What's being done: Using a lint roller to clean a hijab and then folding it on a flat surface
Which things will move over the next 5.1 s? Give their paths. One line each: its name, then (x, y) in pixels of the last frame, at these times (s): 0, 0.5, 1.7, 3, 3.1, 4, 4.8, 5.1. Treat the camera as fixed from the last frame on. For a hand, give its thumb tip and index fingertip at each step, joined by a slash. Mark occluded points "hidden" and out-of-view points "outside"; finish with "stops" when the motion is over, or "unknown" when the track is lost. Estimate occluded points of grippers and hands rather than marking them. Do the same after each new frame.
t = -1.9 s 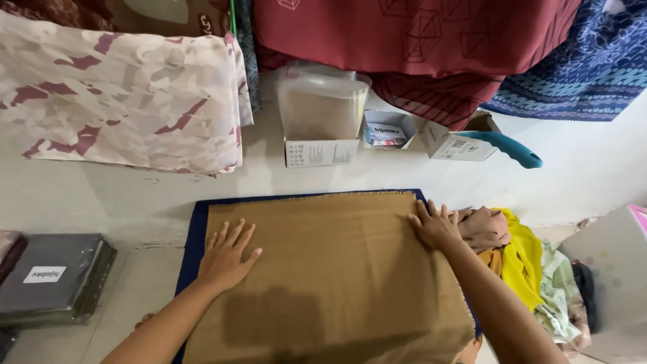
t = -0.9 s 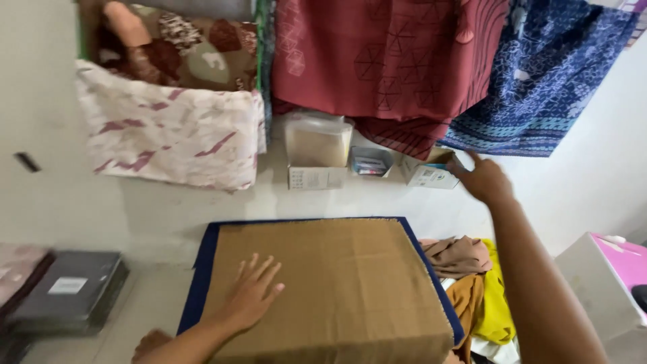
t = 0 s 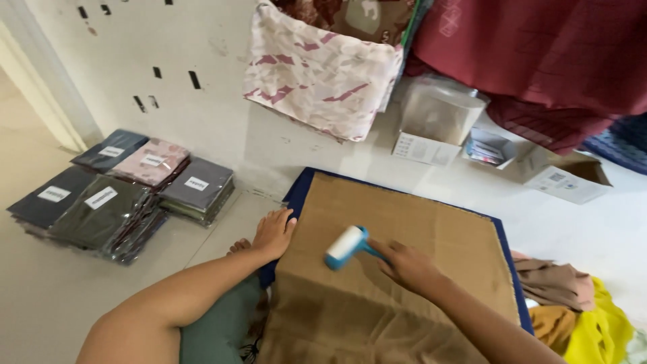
tan hijab: (394, 273) (387, 260) (392, 259) (386, 272) (387, 273) (385, 273) (383, 267) (386, 273)
blue lint roller: (358, 247) (347, 238) (390, 245) (429, 293) (423, 289) (413, 245) (424, 195) (443, 248)
left hand: (294, 217)/(292, 212) (293, 222)/(292, 211) (320, 243)/(311, 219) stops
right hand: (382, 261)/(368, 241) (363, 243)/(354, 228) (407, 244)/(399, 231) (458, 281)/(451, 287) (456, 274)/(450, 281) (440, 236)/(436, 242) (441, 202)/(443, 203) (470, 240)/(465, 246)

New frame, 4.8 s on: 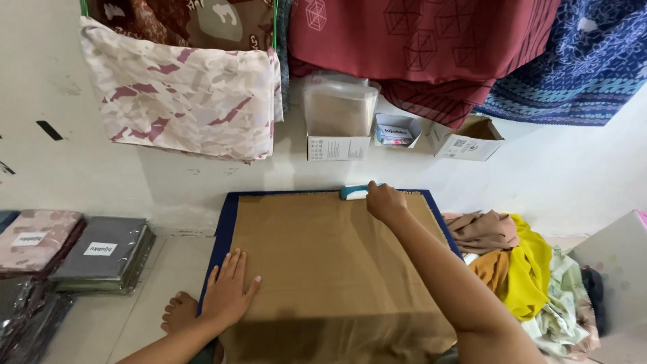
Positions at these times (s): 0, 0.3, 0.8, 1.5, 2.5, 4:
tan hijab: (336, 281) (340, 286) (338, 285) (334, 285) (334, 283) (341, 297)
blue lint roller: (357, 192) (387, 242) (393, 235) (431, 275) (448, 256) (319, 259)
left hand: (259, 278)/(244, 253) (261, 279)/(245, 254) (269, 265)/(254, 242) (270, 273)/(253, 246) (269, 272)/(253, 245) (249, 283)/(246, 257)
right hand: (373, 197)/(376, 197) (408, 230)/(405, 236) (422, 231)/(418, 234) (448, 262)/(454, 268) (466, 247)/(461, 248) (343, 258)/(321, 245)

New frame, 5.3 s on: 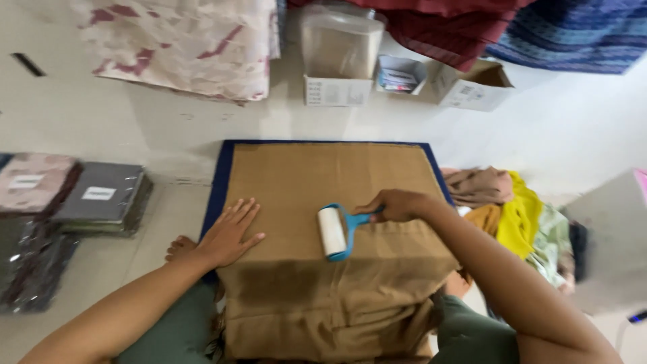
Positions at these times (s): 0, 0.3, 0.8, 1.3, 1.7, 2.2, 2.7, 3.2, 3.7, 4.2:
tan hijab: (332, 245) (328, 246) (332, 238) (340, 211) (340, 211) (338, 256) (344, 253) (341, 270) (351, 236) (346, 206)
blue lint roller: (346, 227) (427, 225) (484, 189) (501, 82) (498, 88) stops
left hand: (265, 235)/(259, 208) (264, 234)/(258, 206) (260, 234)/(255, 203) (262, 230)/(260, 206) (248, 236)/(250, 226) (231, 273)/(223, 278) (232, 287)/(225, 275) (209, 289)/(212, 286) (210, 156)/(216, 161) (243, 127)/(235, 128)
right hand: (368, 222)/(355, 212) (458, 224)/(443, 214) (526, 198)/(513, 187) (518, 100)/(519, 90) (519, 136)/(496, 139) (477, 282)/(458, 268) (450, 278)/(469, 277) (476, 285)/(474, 289) (482, 169)/(484, 173) (439, 139)/(442, 139)

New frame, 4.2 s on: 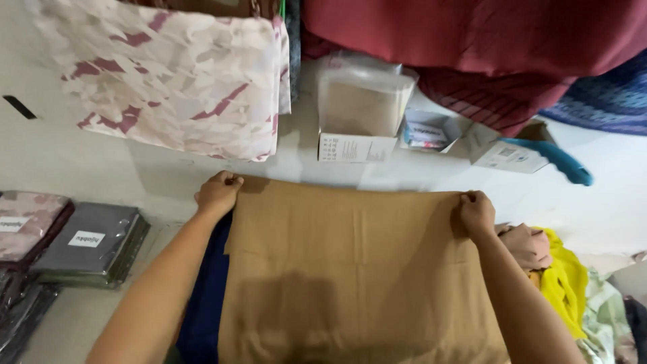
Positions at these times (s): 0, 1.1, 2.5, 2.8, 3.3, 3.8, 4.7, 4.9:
tan hijab: (356, 275) (357, 313) outside outside outside outside outside outside
blue lint roller: (550, 153) (550, 153) (550, 153) (530, 144) (500, 191) (312, 296) (339, 306) (277, 243)
left hand: (243, 180)/(235, 178) (229, 271)/(218, 268) (223, 310)/(221, 291) (235, 311)/(238, 286) (224, 310)/(227, 291) (216, 306)/(216, 292) (244, 326)/(237, 287) (245, 326)/(235, 289)
right hand: (465, 197)/(467, 196) (497, 278)/(504, 289) (569, 215)/(571, 224) (543, 147)/(568, 137) (564, 238)/(564, 212) (342, 313)/(327, 295) (359, 320)/(349, 297) (297, 272)/(291, 250)

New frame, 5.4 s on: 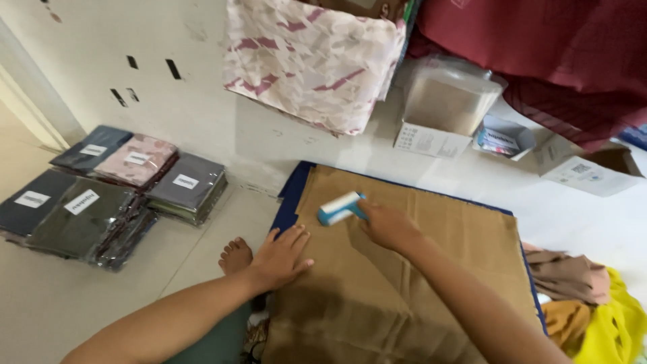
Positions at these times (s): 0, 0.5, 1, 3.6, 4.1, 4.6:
tan hijab: (402, 275) (409, 278) (417, 261) (386, 214) stops
blue lint roller: (345, 208) (399, 278) (372, 179) hidden (425, 261) (416, 245)
gray hijab in plastic packet: (186, 181) (186, 181) (186, 181) (196, 170) stops
left hand: (314, 261)/(307, 234) (330, 239)/(316, 225) (332, 235)/(325, 214) (201, 204)/(202, 195) (205, 211)/(213, 199) (203, 210)/(220, 197)
right hand: (363, 223)/(359, 204) (429, 276)/(425, 269) (384, 199)/(386, 188) unknown

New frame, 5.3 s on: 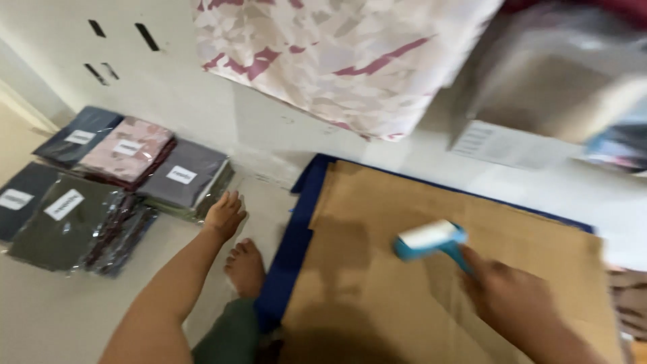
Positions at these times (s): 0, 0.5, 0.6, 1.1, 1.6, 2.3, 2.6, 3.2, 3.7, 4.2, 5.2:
tan hijab: (440, 283) (446, 333) (449, 341) (445, 339) (445, 339) (441, 333) (444, 334) (439, 337) (439, 329) (433, 335) (434, 358)
blue lint roller: (439, 244) (446, 272) (477, 327) (478, 253) (492, 275) (511, 220) (526, 263) (550, 291) (566, 284) (600, 363) outside
left hand: (237, 221)/(243, 209) (362, 249)/(368, 220) (368, 273)/(369, 236) (355, 281)/(352, 240) (354, 283)/(352, 244) (352, 281)/(351, 240) (352, 280)/(350, 240) (350, 281)/(350, 240) (349, 278)/(349, 238) (348, 280)/(348, 240) (334, 283)/(337, 244)
right hand: (464, 282)/(462, 245) (471, 301)/(470, 276) (504, 356)/(503, 331) (499, 278)/(504, 260) (516, 295)/(517, 272) (524, 249)/(536, 239) (552, 282)/(558, 272) (597, 310)/(603, 305) (601, 301)/(606, 295) outside outside

